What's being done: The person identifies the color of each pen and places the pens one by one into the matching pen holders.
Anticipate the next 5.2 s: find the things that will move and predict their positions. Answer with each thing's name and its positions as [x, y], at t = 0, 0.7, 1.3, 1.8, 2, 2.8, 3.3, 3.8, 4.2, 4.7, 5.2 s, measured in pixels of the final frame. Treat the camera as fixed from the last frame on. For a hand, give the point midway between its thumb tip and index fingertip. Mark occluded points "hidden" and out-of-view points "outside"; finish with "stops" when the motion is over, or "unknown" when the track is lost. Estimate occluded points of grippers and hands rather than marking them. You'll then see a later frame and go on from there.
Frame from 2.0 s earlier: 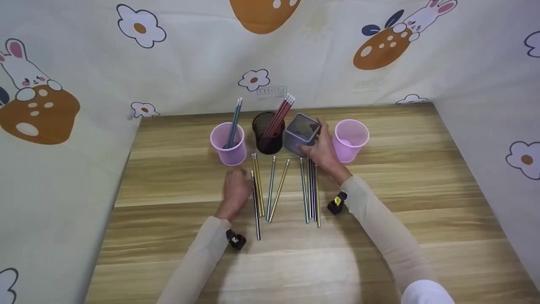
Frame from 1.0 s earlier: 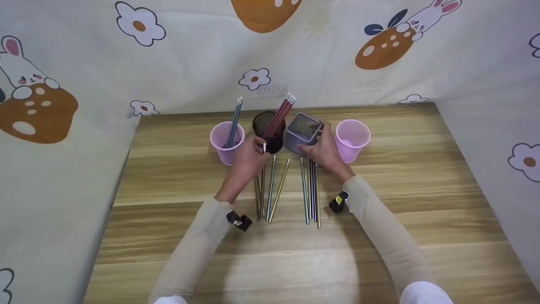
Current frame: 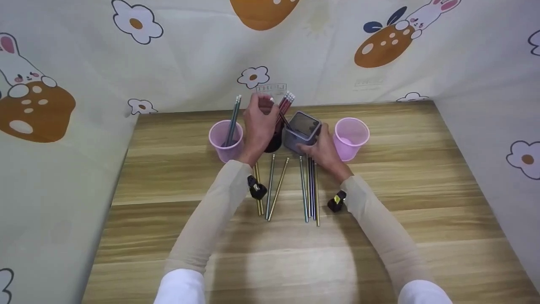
dark blue pencil: [313, 189] [313, 189] [313, 189] [313, 189] [313, 189] [316, 186] [322, 166] [326, 117] [321, 109] [318, 121] [320, 121]
left hand: [271, 105] [273, 117] [264, 124] [282, 142] [290, 140] [298, 135] stops
right hand: [302, 138] [302, 137] [304, 138] [314, 166] [311, 170] [312, 173] [319, 149] [334, 89] [329, 84] [322, 105] [328, 104]

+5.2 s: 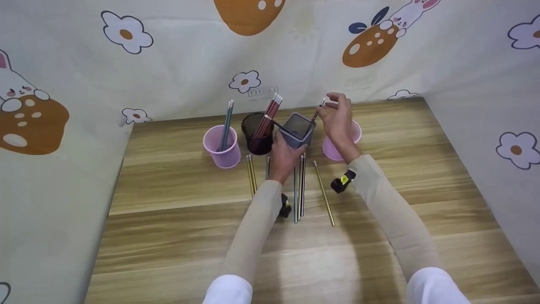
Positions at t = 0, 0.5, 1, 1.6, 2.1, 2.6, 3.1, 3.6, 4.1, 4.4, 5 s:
dark blue pencil: [303, 186] [303, 186] [303, 186] [307, 186] [315, 173] [318, 131] [312, 105] [310, 120] [309, 119] [312, 123] [312, 123]
left hand: [291, 140] [291, 140] [291, 140] [291, 140] [291, 140] [290, 141] [290, 141] [290, 142] [290, 143] [290, 142] [272, 154]
right hand: [319, 104] [321, 138] [303, 171] [305, 176] [312, 153] [321, 110] [321, 86] [313, 106] [317, 106] [332, 110] [344, 130]

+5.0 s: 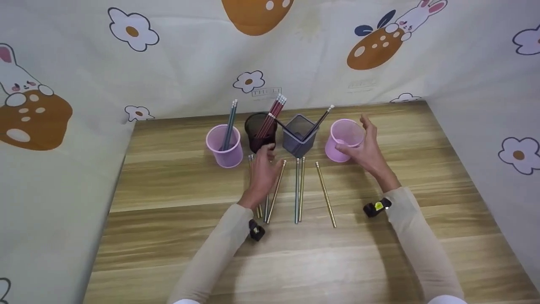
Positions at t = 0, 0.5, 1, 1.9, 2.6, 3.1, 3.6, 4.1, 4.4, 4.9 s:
yellow pencil: [256, 182] [256, 182] [257, 187] [273, 171] [317, 121] [327, 130] [337, 138] stops
left hand: [275, 155] [247, 169] [250, 170] [275, 154] [305, 107] [313, 120] [328, 132] [318, 136] [307, 154] [262, 172]
right hand: [347, 132] [347, 140] [342, 142] stops

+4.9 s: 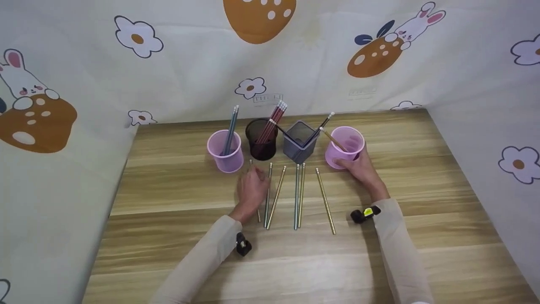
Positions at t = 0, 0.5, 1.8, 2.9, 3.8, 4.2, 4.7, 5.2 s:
yellow pencil: [255, 191] [255, 191] [299, 153] [325, 121] [333, 136] stops
left hand: [262, 178] [252, 181] [300, 134] [316, 101] [325, 121] [329, 130] [322, 130] [298, 150]

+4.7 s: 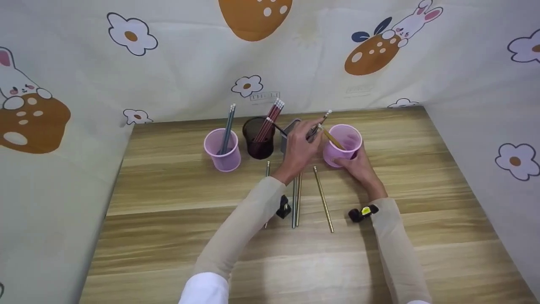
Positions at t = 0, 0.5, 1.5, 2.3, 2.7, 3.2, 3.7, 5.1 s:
yellow pencil: [268, 207] [268, 207] [274, 195] [277, 176] [298, 147] [320, 120] [328, 128] [331, 135]
left hand: [320, 128] [295, 149] [278, 176] [287, 148] [300, 125] [307, 96] [314, 110] [304, 158]

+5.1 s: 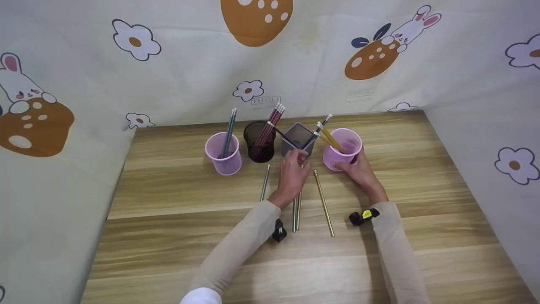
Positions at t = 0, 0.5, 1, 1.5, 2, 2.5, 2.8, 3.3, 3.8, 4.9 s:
yellow pencil: [299, 203] [299, 203] [300, 198] [302, 194] [318, 190] [322, 149] [326, 136] [323, 129] [328, 138] [332, 141]
left hand: [305, 161] [300, 177] [298, 175] [302, 172] [321, 162] [319, 126] [313, 111] [307, 110] [314, 126] [319, 138]

